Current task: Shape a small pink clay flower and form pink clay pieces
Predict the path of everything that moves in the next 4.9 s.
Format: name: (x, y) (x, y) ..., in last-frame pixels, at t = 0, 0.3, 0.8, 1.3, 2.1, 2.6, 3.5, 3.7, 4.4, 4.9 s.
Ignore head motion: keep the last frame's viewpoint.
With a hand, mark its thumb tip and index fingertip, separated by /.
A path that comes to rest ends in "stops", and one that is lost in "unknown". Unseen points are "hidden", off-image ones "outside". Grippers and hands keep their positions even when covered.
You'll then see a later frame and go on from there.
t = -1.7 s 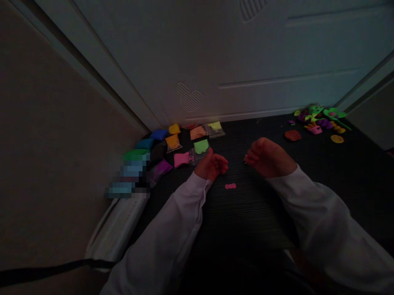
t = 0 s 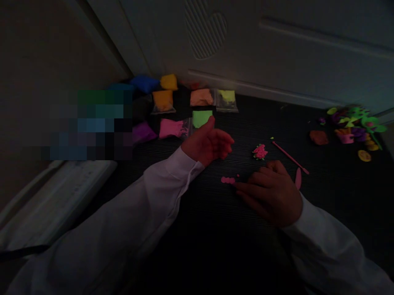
left hand: (207, 114)/(232, 140) (210, 114)/(232, 142) (214, 116)/(233, 142) (218, 118)/(233, 143) (221, 121)/(232, 142) (220, 123)/(231, 141) (222, 126)/(231, 141) (223, 126)/(231, 141) (223, 128)/(232, 142) (224, 130)/(231, 142)
right hand: (244, 196)/(234, 185) (243, 195)/(233, 185) (239, 189)/(231, 180) (235, 187)/(230, 181) (243, 182)/(238, 175) (244, 176)/(240, 170) (251, 178)/(244, 172) (249, 179)/(242, 173) (251, 179)/(242, 170) (246, 181)/(239, 170)

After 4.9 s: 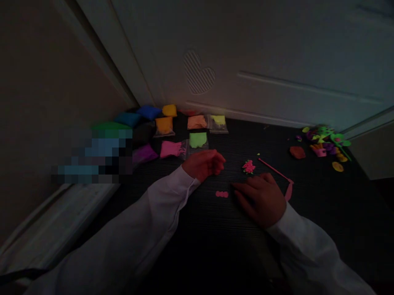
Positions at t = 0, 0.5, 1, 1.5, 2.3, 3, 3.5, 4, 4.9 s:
small pink clay ball: (233, 181) (231, 180) (231, 181) (231, 180) (230, 181) (231, 182) (236, 180) (244, 179) (230, 170)
left hand: (216, 150)/(223, 160) (217, 151)/(224, 160) (217, 151)/(223, 160) (217, 151)/(223, 160) (217, 151)/(224, 160) (218, 151)/(224, 160) (218, 151)/(224, 160) (220, 153)/(225, 162) (225, 165)/(229, 160)
right hand: (238, 194)/(232, 184) (239, 192)/(232, 181) (239, 192)/(230, 181) (240, 192)/(232, 180) (238, 195)/(230, 183) (240, 193)/(230, 182) (241, 188)/(236, 180) (247, 184)/(244, 179) (234, 177)/(231, 169)

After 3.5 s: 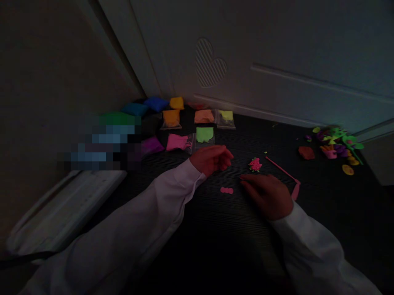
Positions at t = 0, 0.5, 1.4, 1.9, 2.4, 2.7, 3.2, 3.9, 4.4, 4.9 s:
small pink clay ball: (242, 177) (250, 176) (237, 166) (235, 164) (233, 167) (233, 166) (232, 165) (233, 164) (235, 165) (234, 162)
pink plastic clay knife: (295, 193) (295, 193) (295, 193) (295, 193) (295, 193) (277, 205) (285, 199) (296, 192) stops
left hand: (226, 147)/(231, 156) (228, 149)/(233, 158) (233, 162)/(237, 156) (235, 166)/(235, 155) (236, 170)/(235, 158) (235, 169)/(233, 158) (235, 170)/(231, 159) (235, 167)/(230, 156) (233, 169)/(232, 157) (233, 164)/(233, 155)
right hand: (246, 185)/(242, 178) (254, 182)/(250, 177) (241, 174)/(238, 166) (242, 178)/(235, 164) (299, 177)/(296, 160) (287, 203)/(282, 197) (281, 177)/(276, 172) (245, 169)/(241, 164) (241, 171)/(239, 164) (242, 169)/(238, 163)

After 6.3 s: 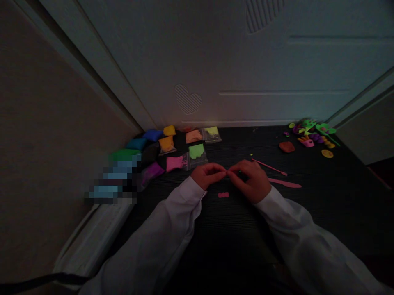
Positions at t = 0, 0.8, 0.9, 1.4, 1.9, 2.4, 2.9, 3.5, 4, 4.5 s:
small pink clay ball: (227, 172) (227, 183) stops
left hand: (224, 175)/(225, 171) (218, 166)/(220, 164) (218, 166)/(220, 164) (217, 165)/(220, 164) (218, 166)/(220, 165) (214, 170)/(214, 168) (214, 171)/(214, 168) (207, 168)/(206, 168) (209, 165)/(210, 168) (214, 169)/(215, 171)
right hand: (231, 175)/(229, 175) (232, 180)/(229, 178) (234, 181)/(229, 177) (236, 192)/(227, 183) (237, 184)/(229, 180) (244, 180)/(236, 176) (245, 180)/(237, 175) (244, 179)/(236, 175) (238, 184)/(229, 180) (238, 185)/(227, 181)

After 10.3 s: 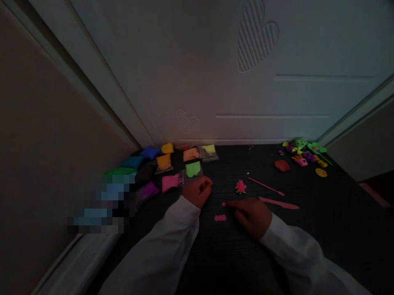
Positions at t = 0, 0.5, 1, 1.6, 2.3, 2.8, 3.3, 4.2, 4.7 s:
small pink clay ball: (223, 204) (223, 204) (223, 204) (225, 204) (225, 201) (227, 201) (224, 196) (223, 189) (221, 189)
left hand: (210, 186)/(212, 186) (210, 186)/(212, 185) (212, 187)/(213, 186) (210, 186)/(213, 185) (211, 186)/(213, 185) (212, 186)/(213, 185) (212, 186)/(214, 185) (222, 196)/(220, 186) (220, 192)/(219, 189)
right hand: (238, 212)/(225, 204) (238, 211)/(226, 204) (237, 213)/(227, 204) (236, 216)/(226, 204) (236, 216)/(225, 203) (232, 209)/(227, 200) (227, 199)/(224, 194) (225, 191)/(223, 188) (226, 192)/(221, 189)

